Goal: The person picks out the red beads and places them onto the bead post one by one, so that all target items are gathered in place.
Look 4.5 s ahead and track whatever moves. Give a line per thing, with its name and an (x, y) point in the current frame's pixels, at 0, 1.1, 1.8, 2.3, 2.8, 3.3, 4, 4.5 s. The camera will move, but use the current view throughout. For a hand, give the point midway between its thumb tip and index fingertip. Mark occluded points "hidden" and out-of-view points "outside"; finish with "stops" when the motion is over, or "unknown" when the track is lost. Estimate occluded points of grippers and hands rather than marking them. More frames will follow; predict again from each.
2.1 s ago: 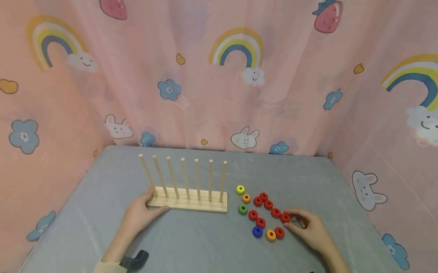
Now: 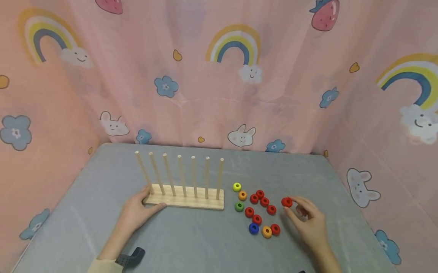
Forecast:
red wooden bead: (287, 202) (278, 194) (274, 190) (269, 186) (267, 182) (259, 176) (246, 169) (236, 165)
right hand: (291, 202) (281, 193) (279, 191) (274, 187) (271, 182) (264, 176) (251, 170) (241, 166)

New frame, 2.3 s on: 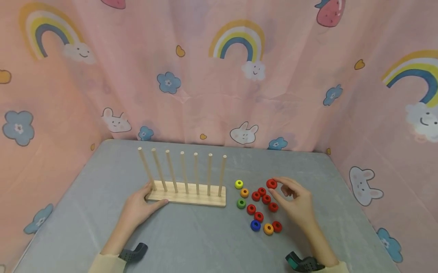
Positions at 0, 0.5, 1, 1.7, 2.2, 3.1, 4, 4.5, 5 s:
red wooden bead: (272, 184) (269, 180) (261, 173) (248, 167) (238, 162) (230, 152) (226, 154) stops
right hand: (276, 184) (273, 180) (266, 174) (253, 168) (244, 164) (236, 153) (231, 154) stops

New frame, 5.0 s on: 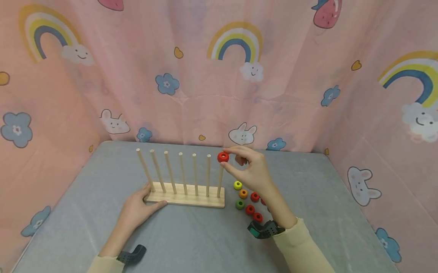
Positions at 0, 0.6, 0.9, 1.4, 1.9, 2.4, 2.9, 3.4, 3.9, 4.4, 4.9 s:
red wooden bead: (223, 157) (218, 195) stops
right hand: (228, 157) (229, 157) (235, 161) (254, 175) (273, 187) (282, 198) (282, 203) (279, 208) stops

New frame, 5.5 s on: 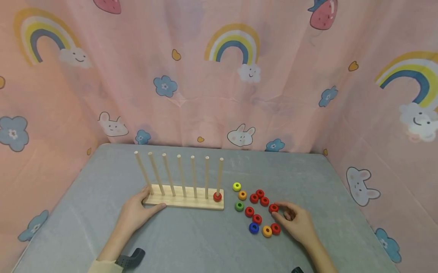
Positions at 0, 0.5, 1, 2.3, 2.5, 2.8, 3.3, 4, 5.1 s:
red wooden bead: (274, 208) (275, 205) (279, 203) (276, 196) (275, 194) (275, 193) (275, 190) (268, 188) (249, 178)
right hand: (277, 208) (279, 206) (283, 203) (280, 197) (280, 195) (280, 194) (279, 191) (272, 189) (254, 179)

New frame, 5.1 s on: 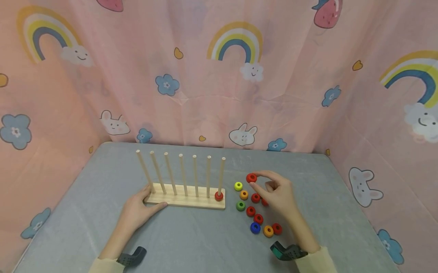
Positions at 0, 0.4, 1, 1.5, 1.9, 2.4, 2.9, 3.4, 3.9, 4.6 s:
red wooden bead: (251, 177) (247, 173) (241, 163) (239, 159) (234, 156) (228, 154) (223, 155) (225, 157) stops
right hand: (256, 179) (251, 174) (247, 165) (244, 160) (240, 157) (233, 155) (228, 156) (230, 158) stops

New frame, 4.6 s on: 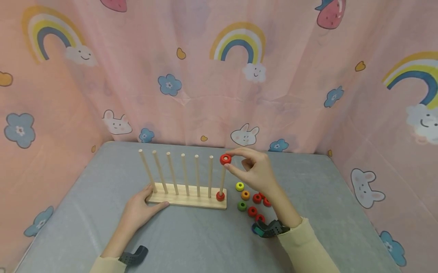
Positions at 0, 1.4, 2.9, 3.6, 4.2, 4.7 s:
red wooden bead: (225, 159) (221, 193) stops
right hand: (232, 160) (236, 163) (273, 190) (278, 198) (275, 201) (273, 202)

